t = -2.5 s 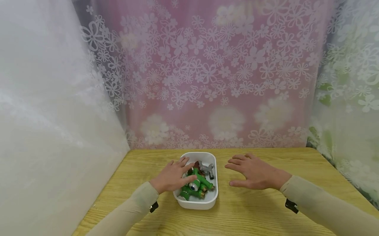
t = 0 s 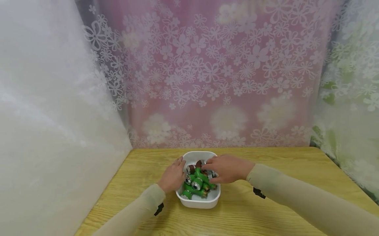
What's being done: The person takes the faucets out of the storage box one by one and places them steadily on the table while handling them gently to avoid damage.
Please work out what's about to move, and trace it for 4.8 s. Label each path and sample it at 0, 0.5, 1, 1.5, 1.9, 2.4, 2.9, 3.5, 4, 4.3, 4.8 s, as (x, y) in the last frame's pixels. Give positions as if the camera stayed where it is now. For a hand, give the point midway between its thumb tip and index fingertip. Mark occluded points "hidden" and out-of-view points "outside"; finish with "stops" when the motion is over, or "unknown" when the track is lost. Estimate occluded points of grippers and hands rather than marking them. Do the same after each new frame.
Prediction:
green faucet: (203, 180) (203, 180) (201, 180) (201, 181) (202, 183) (203, 173) (214, 164) (230, 163) (235, 168) (233, 172) (228, 172)
right hand: (210, 175) (204, 179) (204, 183) (204, 183) (203, 181) (203, 173) (215, 166) (231, 165) (237, 171) (235, 174) (230, 173)

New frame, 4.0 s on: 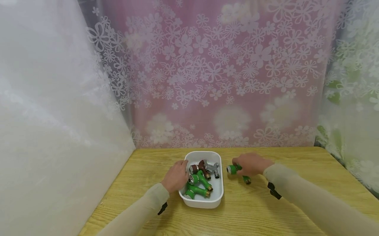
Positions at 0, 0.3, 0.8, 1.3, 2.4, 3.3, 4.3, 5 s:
green faucet: (237, 168) (236, 172) (231, 172) (230, 171) (230, 170) (232, 173) stops
right hand: (239, 171) (238, 174) (233, 173) (232, 172) (229, 170) (225, 164) (203, 172) (198, 179)

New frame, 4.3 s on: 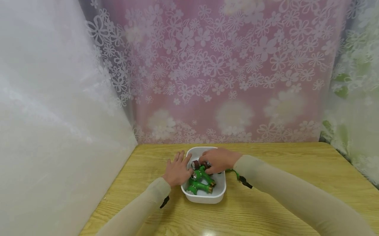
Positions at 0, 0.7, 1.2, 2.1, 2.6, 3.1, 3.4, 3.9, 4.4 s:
green faucet: (203, 174) (200, 174) (200, 174) (202, 172) (208, 167) (215, 161) (219, 160) (232, 158) (243, 159)
right hand: (205, 168) (200, 175) (200, 176) (200, 174) (204, 167) (211, 162) (216, 160) (229, 158) (240, 160)

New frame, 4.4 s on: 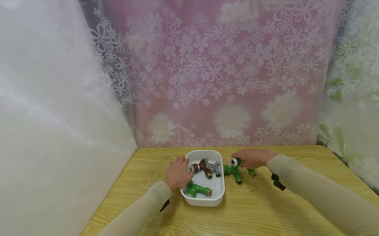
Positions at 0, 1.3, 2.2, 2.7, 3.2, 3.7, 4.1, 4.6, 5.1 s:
green faucet: (240, 162) (246, 167) (245, 168) (246, 167) stops
right hand: (238, 163) (246, 167) (246, 168) (246, 169) (234, 162) (216, 162) (209, 166) (211, 170) (210, 169)

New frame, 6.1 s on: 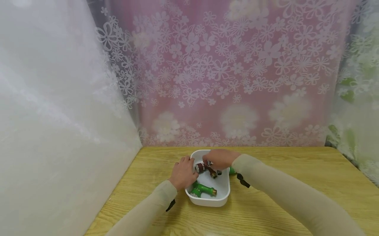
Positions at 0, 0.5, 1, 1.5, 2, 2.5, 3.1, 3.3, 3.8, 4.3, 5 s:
silver faucet: (214, 167) (216, 158) (235, 159) (253, 162) (267, 165) (272, 169) (273, 172) stops
right hand: (211, 166) (214, 159) (232, 161) (251, 165) (265, 168) (270, 170) (272, 174) (270, 172) (275, 173) (274, 174) (272, 171)

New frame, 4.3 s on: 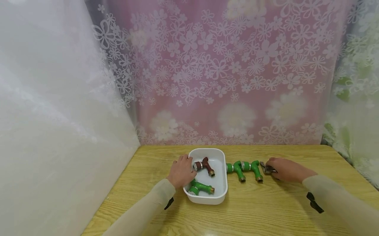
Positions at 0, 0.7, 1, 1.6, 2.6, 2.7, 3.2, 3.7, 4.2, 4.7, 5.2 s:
right hand: (271, 172) (269, 169) (260, 163) (233, 160) (207, 160) (207, 159) (202, 161) (203, 166) (204, 167) (204, 169) (206, 165)

